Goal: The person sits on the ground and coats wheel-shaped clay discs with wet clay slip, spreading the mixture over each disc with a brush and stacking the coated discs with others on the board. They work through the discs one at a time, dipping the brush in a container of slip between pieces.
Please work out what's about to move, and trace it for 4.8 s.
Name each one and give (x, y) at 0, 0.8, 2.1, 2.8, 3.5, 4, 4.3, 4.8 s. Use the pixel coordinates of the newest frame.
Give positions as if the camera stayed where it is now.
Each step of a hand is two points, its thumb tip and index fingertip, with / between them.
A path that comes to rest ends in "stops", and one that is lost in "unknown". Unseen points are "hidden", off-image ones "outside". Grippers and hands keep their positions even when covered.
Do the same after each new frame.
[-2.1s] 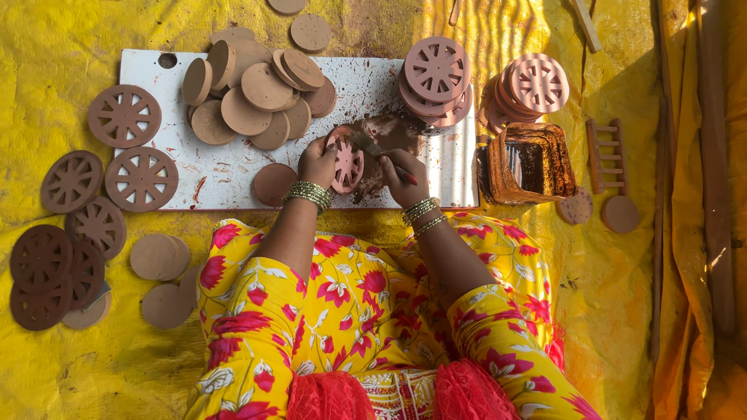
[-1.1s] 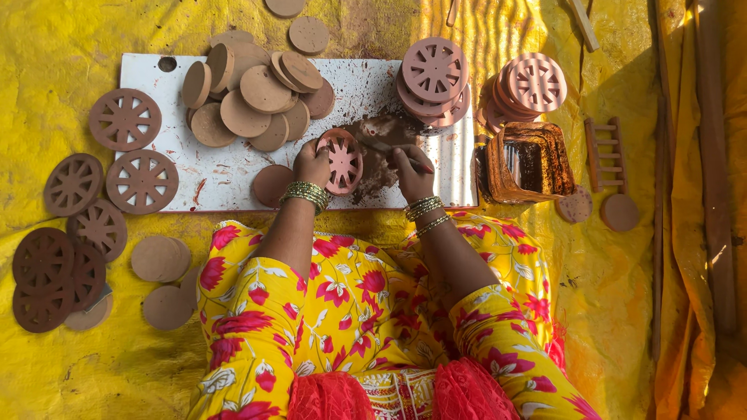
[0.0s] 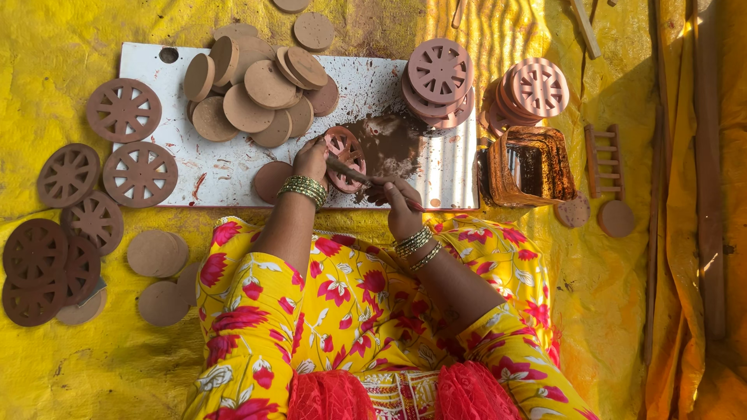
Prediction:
paintbrush with red-tipped handle: (373, 181) (372, 177) (381, 184) (375, 183) (383, 157) (386, 154) (384, 164) (380, 163)
left hand: (323, 134)/(332, 128) (329, 136)/(336, 126) (327, 135)/(333, 130) (318, 133)/(317, 122) (333, 141)/(334, 138) (332, 145)/(332, 138) (324, 140)/(321, 135) (322, 138)/(318, 131)
right hand: (388, 183)/(375, 179) (382, 181)/(369, 176) (386, 185)/(381, 182) (378, 183)/(371, 178) (383, 158)/(375, 150) (388, 161)/(382, 152) (384, 162)/(379, 160) (380, 159)/(373, 157)

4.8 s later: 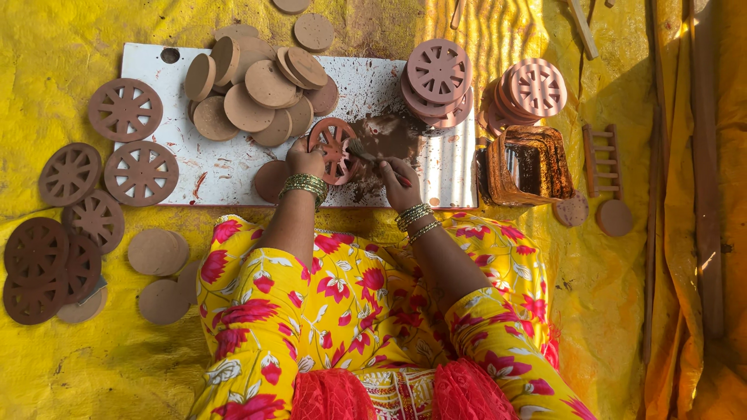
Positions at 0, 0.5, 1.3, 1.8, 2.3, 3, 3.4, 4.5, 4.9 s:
paintbrush with red-tipped handle: (379, 163) (377, 169) (360, 176) (364, 170) (363, 179) (386, 165) (381, 181) (377, 188) (364, 193)
left hand: (322, 138)/(318, 131) (319, 137)/(316, 129) (318, 143)/(312, 134) (321, 143)/(315, 136) (323, 142)/(316, 134) (321, 142)/(315, 138) (320, 144)/(313, 139) (312, 138)/(304, 135) (310, 139)/(303, 136)
right hand: (379, 158)/(373, 157) (373, 168)/(373, 169) (364, 178)/(358, 177) (367, 172)/(359, 169) (375, 172)/(365, 173) (392, 163)/(383, 163) (387, 182)/(379, 182) (383, 185)/(376, 187) (374, 192)/(366, 195)

